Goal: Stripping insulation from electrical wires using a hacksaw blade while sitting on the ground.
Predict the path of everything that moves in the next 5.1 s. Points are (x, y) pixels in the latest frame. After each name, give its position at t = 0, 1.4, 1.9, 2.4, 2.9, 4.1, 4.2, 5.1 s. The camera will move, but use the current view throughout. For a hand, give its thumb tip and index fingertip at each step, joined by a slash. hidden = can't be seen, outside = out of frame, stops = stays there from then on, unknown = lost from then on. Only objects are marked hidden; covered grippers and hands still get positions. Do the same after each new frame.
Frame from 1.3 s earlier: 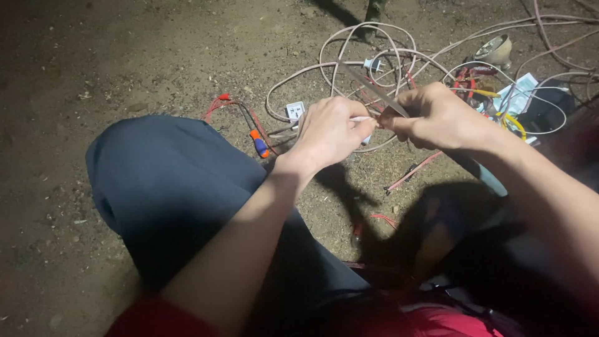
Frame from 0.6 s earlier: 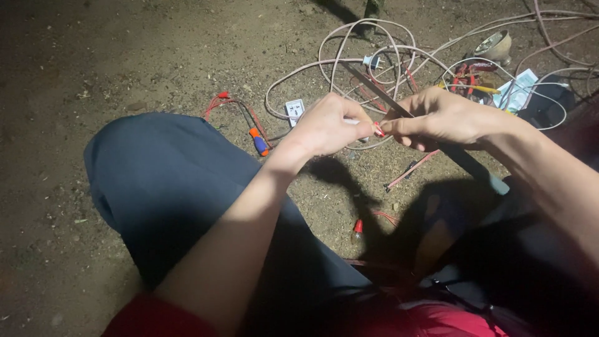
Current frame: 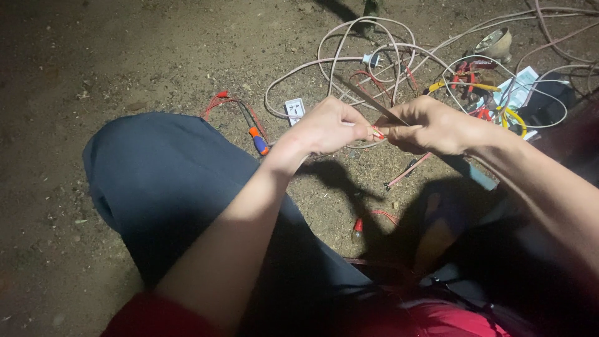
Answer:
blade with blue handle: (440, 152) (433, 164) (422, 157) (428, 158) (450, 138) (412, 151) (410, 155) (447, 139)
pale electrical cable with colored inner wires: (374, 132) (370, 92) (368, 96) (371, 94) (380, 102) (358, 107) (360, 107) (372, 96)
left hand: (364, 133)/(371, 138) (357, 102)/(360, 103) (360, 108)/(366, 107) (361, 104)/(368, 107) (375, 106)/(383, 95) (357, 111)/(355, 126) (355, 114)/(359, 125) (364, 104)/(372, 106)
right hand: (394, 137)/(386, 142) (381, 106)/(376, 100) (373, 97)/(375, 103) (377, 105)/(379, 99) (411, 82)/(401, 100) (372, 117)/(373, 95) (367, 113)/(372, 94) (416, 81)/(401, 92)

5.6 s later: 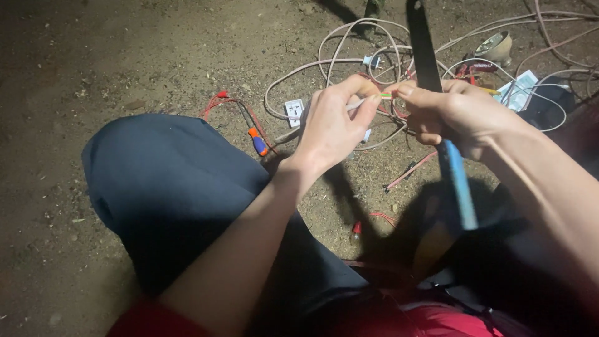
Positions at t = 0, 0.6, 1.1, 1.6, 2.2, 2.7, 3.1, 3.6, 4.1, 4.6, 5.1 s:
blade with blue handle: (442, 126) (427, 129) (414, 149) (408, 142) (404, 146) (406, 135) (404, 138) (415, 145) (420, 131) (420, 128) (451, 124)
pale electrical cable with colored inner wires: (374, 97) (373, 128) (364, 106) (362, 110) (366, 117) (370, 124) (369, 121) (372, 126) (372, 109) (378, 88) (393, 110)
left hand: (371, 101)/(378, 100) (376, 132)/(378, 133) (363, 113)/(367, 106) (356, 114)/(362, 112) (357, 129)/(367, 123) (364, 131)/(363, 133) (357, 136)/(366, 139) (359, 128)/(369, 136) (365, 116)/(369, 117) (376, 94)/(383, 97) (395, 115)/(391, 120)
right hand: (402, 91)/(393, 99) (399, 130)/(408, 139) (377, 110)/(374, 113) (374, 116)/(373, 113) (374, 121)/(375, 122) (385, 133)/(389, 121) (375, 120)/(382, 134) (384, 131)/(380, 138) (384, 115)/(382, 113) (394, 86)/(394, 100) (406, 82)/(413, 127)

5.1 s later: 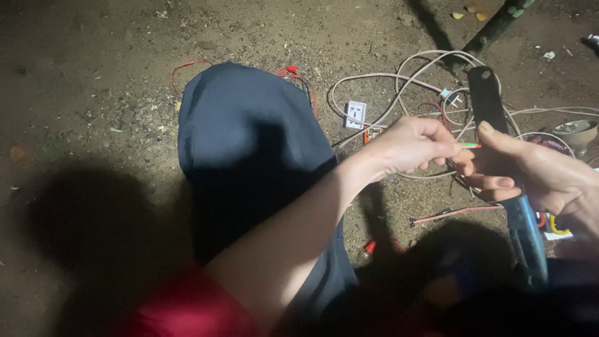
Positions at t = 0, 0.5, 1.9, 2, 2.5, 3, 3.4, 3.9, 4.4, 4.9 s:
blade with blue handle: (507, 183) (494, 183) (462, 189) (460, 185) (479, 158) (520, 159) (514, 216) (489, 228) (485, 229) (481, 225)
pale electrical cable with colored inner wires: (461, 146) (454, 183) (430, 166) (431, 166) (442, 140) (475, 116) (453, 137) (453, 139) (447, 142) (448, 141)
left hand: (461, 152)/(453, 155) (451, 183)/(438, 187) (413, 170)/(411, 176) (418, 162)/(414, 173) (434, 145)/(432, 163) (467, 130)/(468, 118) (436, 139)/(438, 147) (433, 144)/(437, 149) (428, 147)/(431, 155) (431, 148)/(433, 153)
right hand: (479, 125)/(466, 170) (463, 179)/(459, 191) (439, 168)/(447, 174) (438, 169)/(448, 170) (462, 150)/(464, 144) (499, 113)/(495, 119) (494, 147)/(476, 169) (468, 165)/(459, 142) (462, 164)/(452, 152) (459, 160)/(451, 149)

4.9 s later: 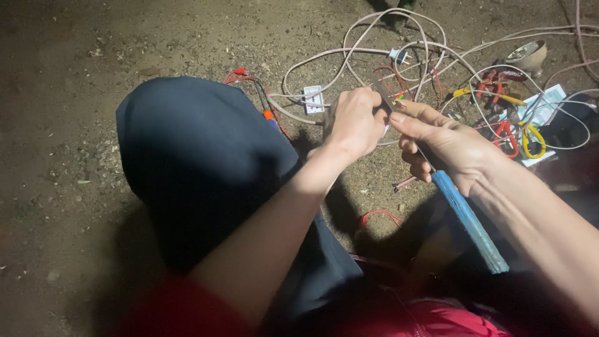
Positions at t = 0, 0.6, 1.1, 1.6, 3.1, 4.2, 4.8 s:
blade with blue handle: (437, 174) (432, 172) (426, 171) (422, 168) (432, 129) (439, 168) (429, 146)
pale electrical cable with colored inner wires: (389, 102) (390, 110) (385, 119) (385, 111) (393, 111) (397, 134) (399, 120)
left hand: (376, 114)/(380, 118) (378, 121)/(385, 128) (378, 125)/(377, 134) (382, 119)/(379, 133) (384, 120)/(385, 130) (389, 140)/(386, 152) (387, 128)/(395, 131)
right hand: (399, 118)/(392, 110) (392, 114)/(398, 116) (389, 119)/(400, 126) (382, 116)/(394, 118) (415, 124)/(407, 109) (403, 134)/(409, 148) (403, 122)/(402, 126)

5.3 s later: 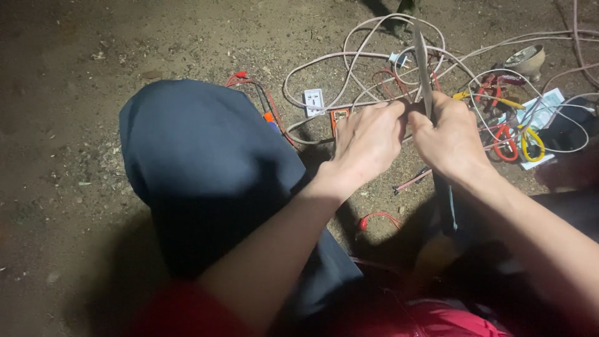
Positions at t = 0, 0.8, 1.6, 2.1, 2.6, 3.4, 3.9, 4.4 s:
blade with blue handle: (435, 136) (453, 128) (452, 181) (453, 179) (452, 179) (458, 159) (456, 144) (485, 135)
pale electrical cable with colored inner wires: (406, 110) (414, 100) (406, 96) (400, 100) (392, 107) (410, 110) (416, 107) (398, 78)
left hand: (392, 121)/(404, 123) (407, 111)/(417, 121) (387, 112)/(395, 113) (388, 110)/(391, 114) (383, 117)/(388, 124) (409, 118)/(398, 138) (407, 112)/(409, 117) (387, 94)/(400, 71)
right hand: (421, 117)/(411, 120) (426, 96)/(423, 108) (413, 120)/(416, 93) (415, 116)/(408, 97) (409, 122)/(399, 106) (420, 97)/(425, 120) (439, 93)/(433, 103) (455, 106)/(440, 88)

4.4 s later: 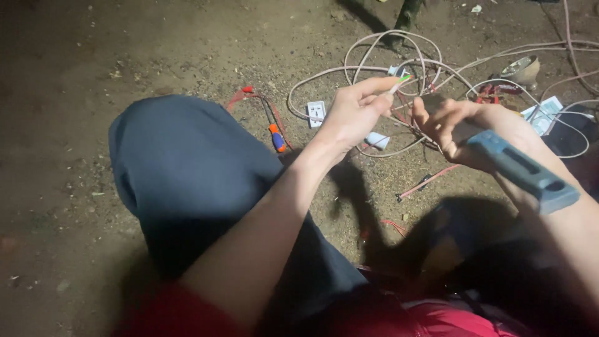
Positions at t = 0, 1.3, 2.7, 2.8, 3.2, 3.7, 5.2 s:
blade with blue handle: (482, 142) (469, 146) (451, 133) (450, 137) (443, 134) (428, 145) (434, 138)
pale electrical cable with colored inner wires: (395, 88) (433, 91) (408, 125) (405, 126) (396, 127) (384, 130) (389, 105)
left hand: (384, 104)/(397, 81) (422, 92)/(428, 100) (399, 133)/(404, 134) (397, 131)/(403, 136) (391, 129)/(391, 139) (384, 130)/(383, 136) (389, 104)/(387, 103)
right hand: (452, 115)/(436, 97) (453, 80)/(452, 89) (417, 126)/(411, 123) (417, 131)/(413, 127) (411, 133)/(413, 139) (398, 136)/(395, 132) (406, 103)/(407, 123)

